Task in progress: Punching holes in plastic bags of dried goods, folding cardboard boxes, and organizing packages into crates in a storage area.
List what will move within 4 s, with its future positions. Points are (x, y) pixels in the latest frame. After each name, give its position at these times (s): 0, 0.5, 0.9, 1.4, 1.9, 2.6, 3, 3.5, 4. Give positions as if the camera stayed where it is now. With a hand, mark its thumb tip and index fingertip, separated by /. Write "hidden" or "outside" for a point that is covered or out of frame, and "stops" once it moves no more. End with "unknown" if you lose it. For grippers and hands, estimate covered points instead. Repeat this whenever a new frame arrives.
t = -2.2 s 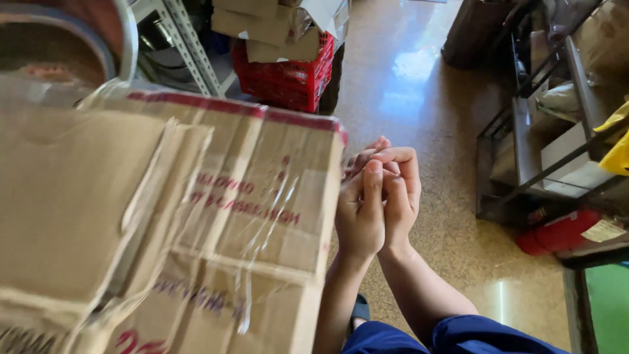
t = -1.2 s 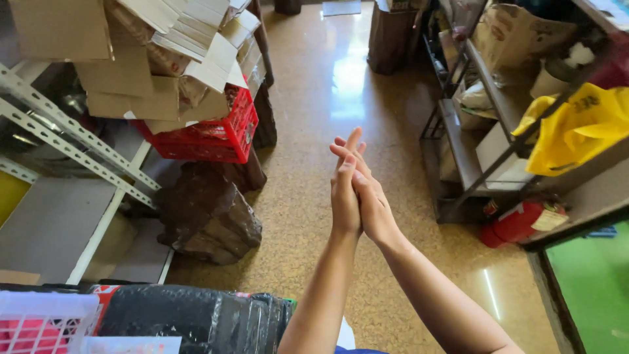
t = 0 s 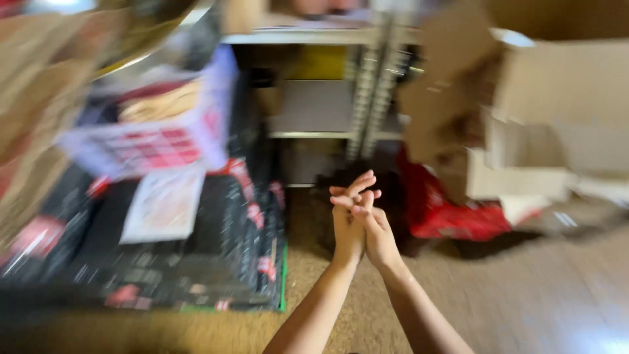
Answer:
large flattened cardboard box with red tape: (34, 157) (34, 157) outside outside outside outside outside stops
left hand: (345, 213)/(332, 190) (162, 284)/(141, 254) outside outside outside outside outside outside outside
right hand: (334, 198)/(316, 189) (177, 288)/(166, 261) outside (75, 246)/(82, 209) (34, 232)/(34, 165) outside/(10, 44) (61, 159)/(67, 73) (169, 231)/(169, 178) (160, 329)/(136, 285)

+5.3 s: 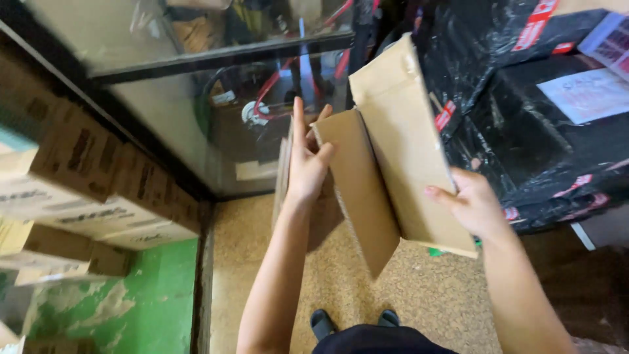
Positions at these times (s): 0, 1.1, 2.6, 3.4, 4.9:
flattened Knorr cardboard box: (378, 167) (561, 37) outside hidden hidden
left hand: (333, 150)/(295, 102) (441, 66)/(446, 61) outside (124, 259)/(132, 256) outside
right hand: (430, 194)/(433, 182) (617, 110)/(615, 87) (506, 15)/(500, 8) (74, 220)/(78, 234) outside

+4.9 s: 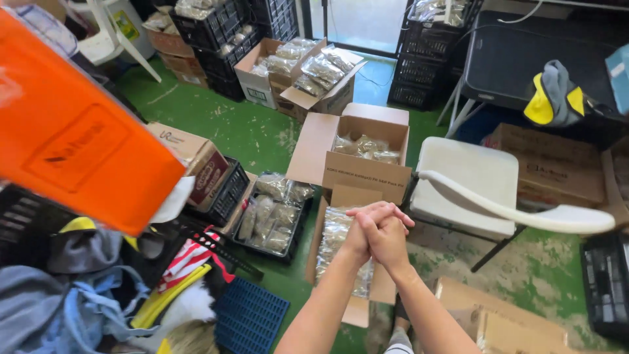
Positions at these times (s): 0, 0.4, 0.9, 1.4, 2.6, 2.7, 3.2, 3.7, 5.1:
left hand: (392, 205)/(402, 220) (405, 141)/(424, 145) (421, 126)/(434, 129) (395, 133)/(403, 133) (453, 114)/(456, 112) (461, 110)/(465, 108) (442, 75)/(446, 73) (454, 14)/(462, 23) (426, 22)/(434, 27)
right hand: (362, 199)/(352, 206) (407, 140)/(395, 148) (418, 132)/(406, 145) (401, 136)/(385, 152) (458, 109)/(441, 119) (465, 105)/(449, 114) (444, 67)/(433, 73) (447, 25)/(442, 28) (431, 18)/(435, 13)

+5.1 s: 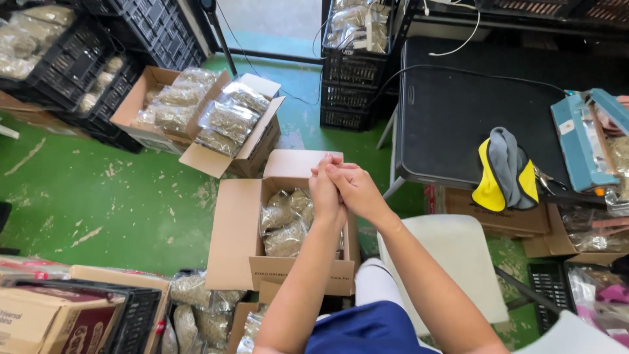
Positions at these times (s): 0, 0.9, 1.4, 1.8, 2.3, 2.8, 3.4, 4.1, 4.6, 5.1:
white power strip: (370, 31) (370, 31) (370, 31) (370, 31) (370, 31) (370, 31) (370, 31) (366, 28) outside outside
black power cords: hidden hidden hidden hidden hidden (345, 46) (345, 46) (345, 46) (360, 33) (353, 12)
left hand: (329, 152)/(342, 158) (341, 102)/(340, 98) (286, 87)/(302, 65) (257, 100)/(272, 78) (267, 35)/(277, 22) (282, 3)/(283, 2) (308, 13)/(314, 16) (319, 23)/(324, 25) (362, 23)/(361, 19) outside
right hand: (333, 164)/(339, 144) (340, 120)/(345, 88) (313, 110)/(305, 76) (282, 117)/(273, 90) (278, 47)/(272, 28) (287, 3)/outside (324, 24)/(327, 21) (361, 41)/(369, 41) outside (362, 71)/(365, 66)

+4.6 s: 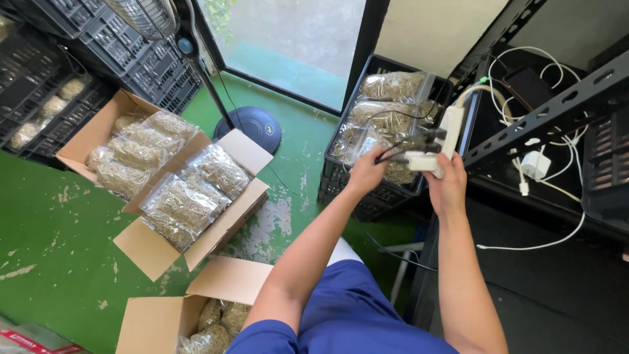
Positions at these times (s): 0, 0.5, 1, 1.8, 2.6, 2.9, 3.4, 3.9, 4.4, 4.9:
white power strip: (448, 138) (417, 140) (408, 139) (386, 155) (389, 145) (391, 147) (392, 135) (396, 123) (435, 132) (462, 110)
black crate of bagged dried goods: (388, 123) (388, 123) (386, 142) (360, 202) stops
black power cords: (391, 151) (387, 134) (380, 128) (366, 121) (369, 126) (364, 124) (360, 118) (367, 114) (379, 137) (409, 117)
left hand: (393, 164)/(393, 155) (394, 132)/(392, 140) (384, 125)/(382, 130) (368, 123)/(361, 128) (374, 123)/(373, 127) (373, 120)/(373, 122) (365, 107)/(366, 110) (373, 102)/(371, 109) (390, 144)/(388, 134) (419, 115)/(422, 118)
right hand: (441, 155)/(442, 149) (383, 192)/(390, 183) (384, 201)/(383, 197) (354, 278)/(355, 264) (384, 189)/(390, 180) (364, 193)/(365, 167) (415, 159)/(414, 159) (424, 129)/(397, 135) (438, 145)/(434, 139) (465, 151)/(465, 146)

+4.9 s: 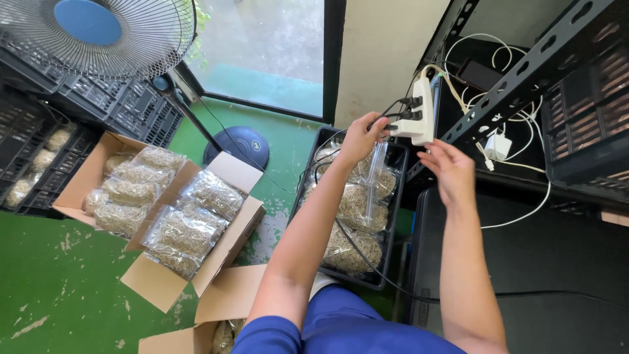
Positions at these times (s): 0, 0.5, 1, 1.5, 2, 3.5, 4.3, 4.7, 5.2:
white power strip: (422, 112) (438, 96) (461, 98) (501, 134) (471, 143) (471, 143) hidden hidden hidden
black crate of bagged dried goods: (352, 206) (352, 206) (352, 206) (352, 206) (352, 206) (330, 241) (330, 239) (330, 237) (334, 244)
black power cords: (381, 120) (401, 105) (404, 121) (401, 148) (333, 177) (426, 232) (385, 283) stops
left hand: (386, 121)/(390, 123) (406, 104)/(406, 104) (409, 127)/(403, 118) (398, 159)/(398, 145) (332, 187)/(334, 182) (319, 305)/(323, 302) (317, 305)/(321, 296) (322, 297)/(321, 286) (322, 302)/(324, 300)
right hand: (435, 146)/(435, 141) (458, 105)/(453, 104) (463, 123)/(466, 118) (494, 141)/(508, 139) (363, 201)/(367, 204) (421, 257)/(444, 239) (343, 307)/(343, 284) (334, 307)/(340, 293) (339, 312)/(344, 301)

